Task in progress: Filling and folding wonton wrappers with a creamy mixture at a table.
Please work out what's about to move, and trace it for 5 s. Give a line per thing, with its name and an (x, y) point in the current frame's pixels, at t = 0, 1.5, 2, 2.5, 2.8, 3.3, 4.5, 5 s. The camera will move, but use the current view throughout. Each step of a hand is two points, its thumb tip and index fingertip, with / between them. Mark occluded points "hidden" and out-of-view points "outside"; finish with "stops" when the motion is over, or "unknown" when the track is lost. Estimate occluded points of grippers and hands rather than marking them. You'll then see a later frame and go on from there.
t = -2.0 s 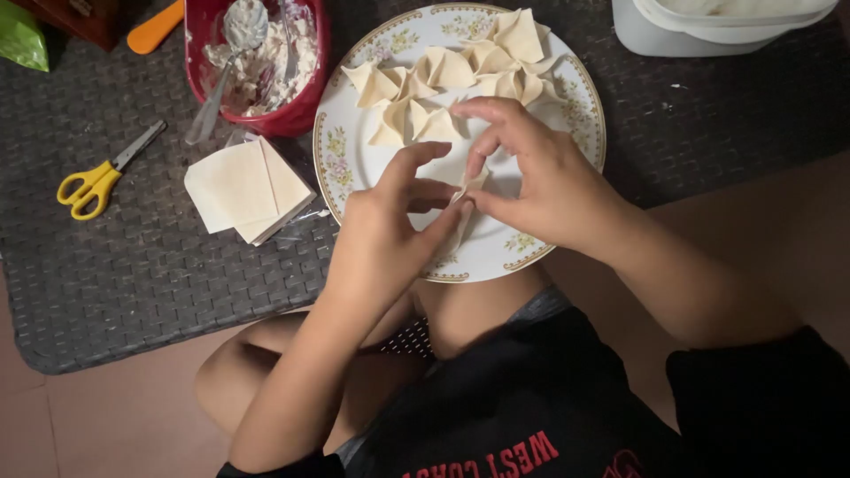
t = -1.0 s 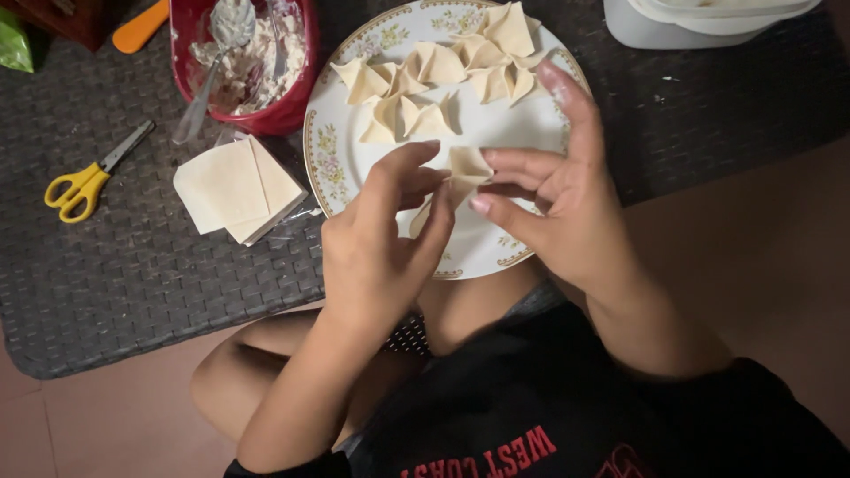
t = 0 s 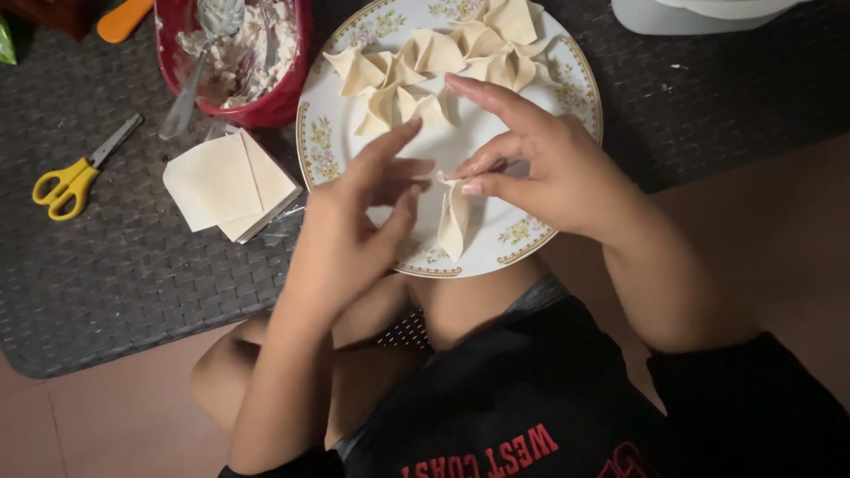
folded wonton: (454, 212) (461, 223) (468, 227) (481, 220) (476, 230) (463, 224) (460, 212) (445, 181)
left hand: (413, 199)/(412, 120) (430, 214)/(431, 200) (445, 222)/(482, 176) (436, 206)/(450, 194) (439, 215)/(453, 203) (440, 221)/(455, 204) (438, 214)/(446, 201) (439, 202)/(417, 131)
right hand: (467, 190)/(452, 80) (467, 187)/(434, 97) (524, 267)/(520, 148) (505, 255)/(500, 136) (493, 249)/(482, 124) (458, 244)/(430, 116) (466, 210)/(435, 92) (456, 215)/(468, 91)

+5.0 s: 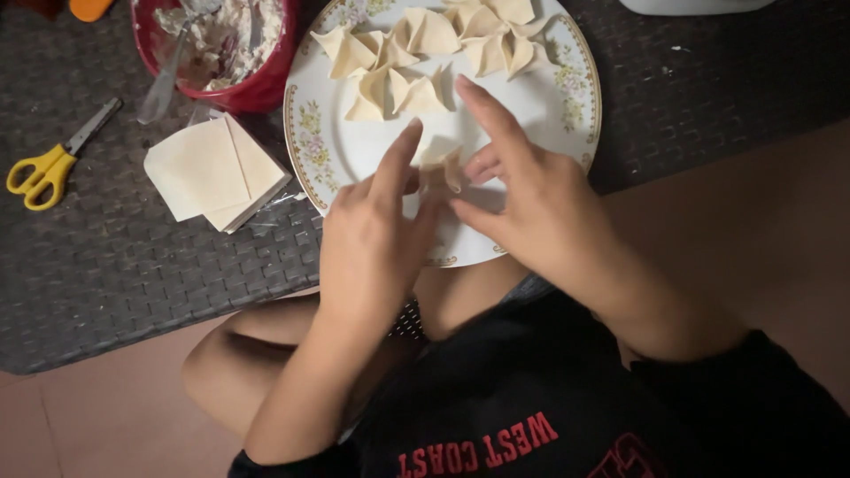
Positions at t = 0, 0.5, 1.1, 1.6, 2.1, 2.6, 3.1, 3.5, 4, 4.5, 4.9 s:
folded wonton: (442, 174) (441, 168) (441, 182) (435, 180) (436, 190) (415, 109) (365, 7) stops
square wonton wrapper: (197, 169) (197, 169) (197, 169) (197, 169) (197, 169) (197, 169) (197, 169) (197, 169) (186, 174) (417, 195) (403, 181)
left hand: (436, 195)/(414, 122) (423, 195)/(412, 125) (392, 191)/(410, 99) (403, 182)/(410, 86) (316, 206)/(251, 181) (301, 204)/(229, 183) (304, 207)/(231, 181) (175, 201)/(112, 203) (155, 178)/(110, 162) (385, 187)/(330, 158) (369, 179)/(325, 150)
right hand: (453, 209)/(467, 81) (460, 189)/(477, 81) (484, 170)/(485, 36) (454, 152)/(415, 19) (451, 185)/(386, 105) (433, 85)/outside outside (617, 70)/(667, 11) (614, 51)/(659, 15) (594, 56)/(634, 19) (579, 60)/(618, 17)

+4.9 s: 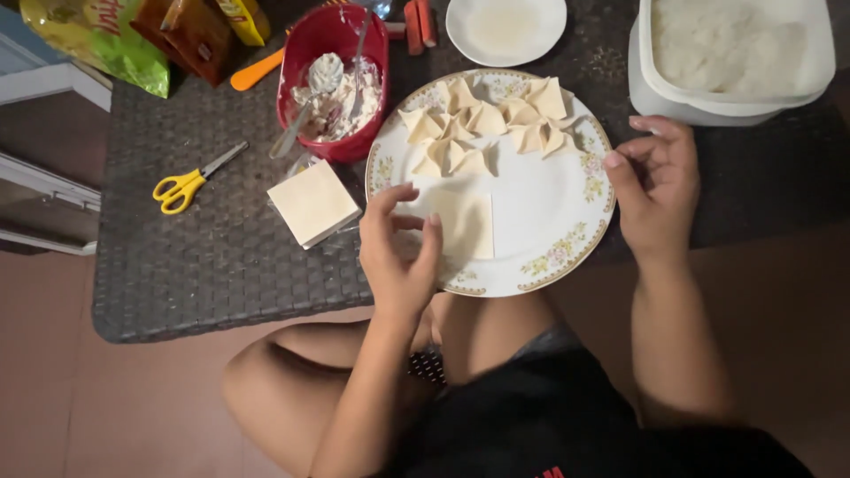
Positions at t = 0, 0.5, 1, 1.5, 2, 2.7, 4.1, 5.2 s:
metal fork: (360, 50) (360, 50) (360, 50) (360, 50) (360, 50) (356, 42) (321, 44) (523, 159)
left hand: (432, 217)/(405, 188) (441, 231)/(428, 194) (459, 280)/(435, 249) (403, 244)/(382, 226) (439, 228)/(390, 164) (439, 219)/(431, 190) (445, 217)/(433, 191) (371, 245)/(385, 198)
right hand: (608, 156)/(639, 129) (605, 153)/(631, 127) (602, 156)/(627, 128) (600, 151)/(622, 126) (605, 151)/(628, 121) (358, 20)/(379, 16) (308, 13)/(328, 8) (566, 105)/(562, 123)

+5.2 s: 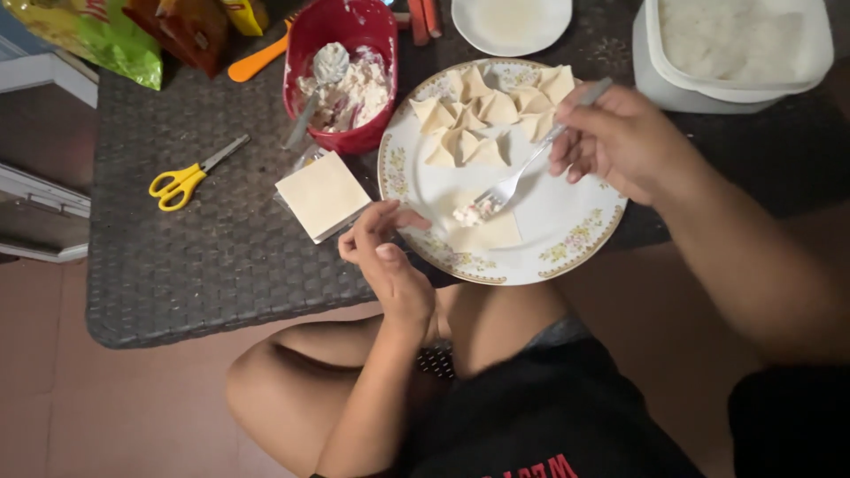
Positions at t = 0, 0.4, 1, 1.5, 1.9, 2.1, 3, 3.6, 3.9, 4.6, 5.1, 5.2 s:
metal fork: (531, 159) (539, 168) (538, 201) (527, 195) (531, 192) (525, 193) (535, 179) (563, 180) (543, 203) (433, 53) (411, 67) (407, 77)
left hand: (383, 248)/(392, 202) (396, 248)/(421, 211) (418, 248)/(435, 212) (488, 255)/(479, 221) (496, 259)/(482, 219) (504, 261)/(487, 224) (504, 254)/(482, 225) (474, 245)/(467, 204) (482, 252)/(473, 216) (452, 241)/(460, 210) (448, 235)/(444, 199) (428, 213)/(403, 182)
right hand: (567, 109)/(563, 126) (565, 123)/(557, 138) (546, 208)/(554, 195) (532, 198)/(542, 193) (536, 191)/(544, 184) (528, 193)/(534, 188) (544, 172)/(551, 168) (581, 163)/(589, 167) (549, 210)/(560, 198) (474, 28)/(456, 44) (462, 48)/(465, 46) (500, 60)/(505, 41)

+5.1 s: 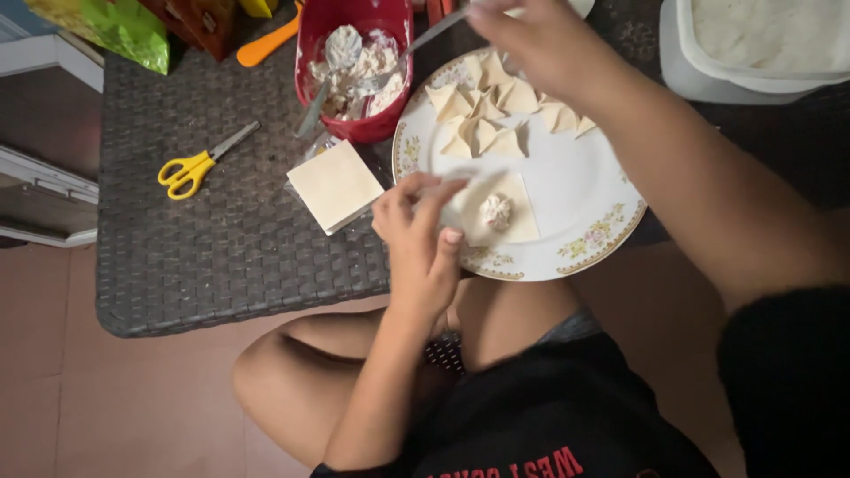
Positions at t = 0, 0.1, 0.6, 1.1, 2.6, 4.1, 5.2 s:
metal fork: (422, 40) (433, 61) stops
left hand: (462, 223)/(457, 184) (440, 199)/(414, 165) (401, 158)/(358, 117) (396, 158)/(368, 137) (445, 301)/(423, 244) (438, 301)/(422, 249) (491, 266)/(514, 220)
right hand: (479, 20)/(481, 18) (521, 34)/(526, 13) (618, 23)/outside outside (528, 197)/(525, 183) (515, 201)/(489, 164) (531, 204)/(524, 161)

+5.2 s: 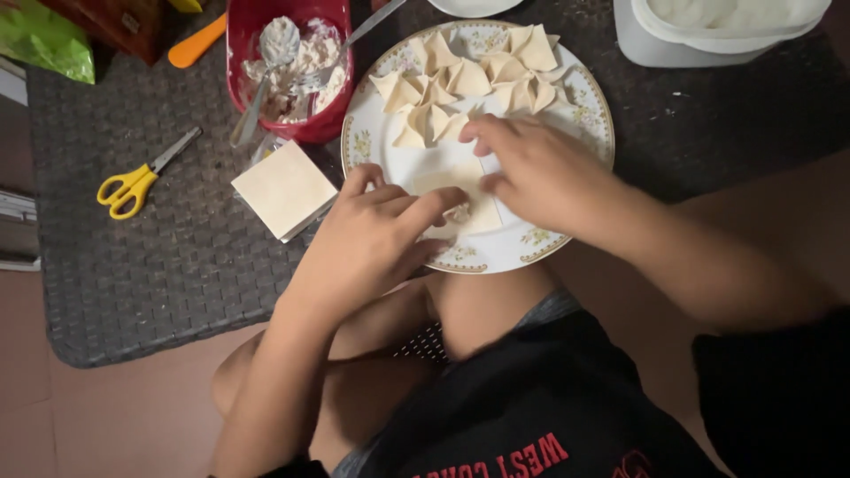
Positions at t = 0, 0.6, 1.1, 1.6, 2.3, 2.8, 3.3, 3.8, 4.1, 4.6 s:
left hand: (439, 248)/(455, 199) (429, 237)/(461, 201) (428, 236)/(462, 202) (438, 229)/(458, 174) (451, 202)/(450, 133) (449, 196)/(446, 133) (423, 201)/(398, 122) (438, 216)/(398, 115) (442, 227)/(393, 121) (448, 227)/(405, 134)
right hand: (480, 180)/(469, 136) (486, 174)/(468, 123) (486, 170)/(469, 122) (484, 161)/(480, 111) (465, 181)/(487, 101) (474, 197)/(487, 107) (461, 191)/(481, 86) (474, 193)/(491, 97) (469, 189)/(487, 96) (467, 190)/(478, 96)

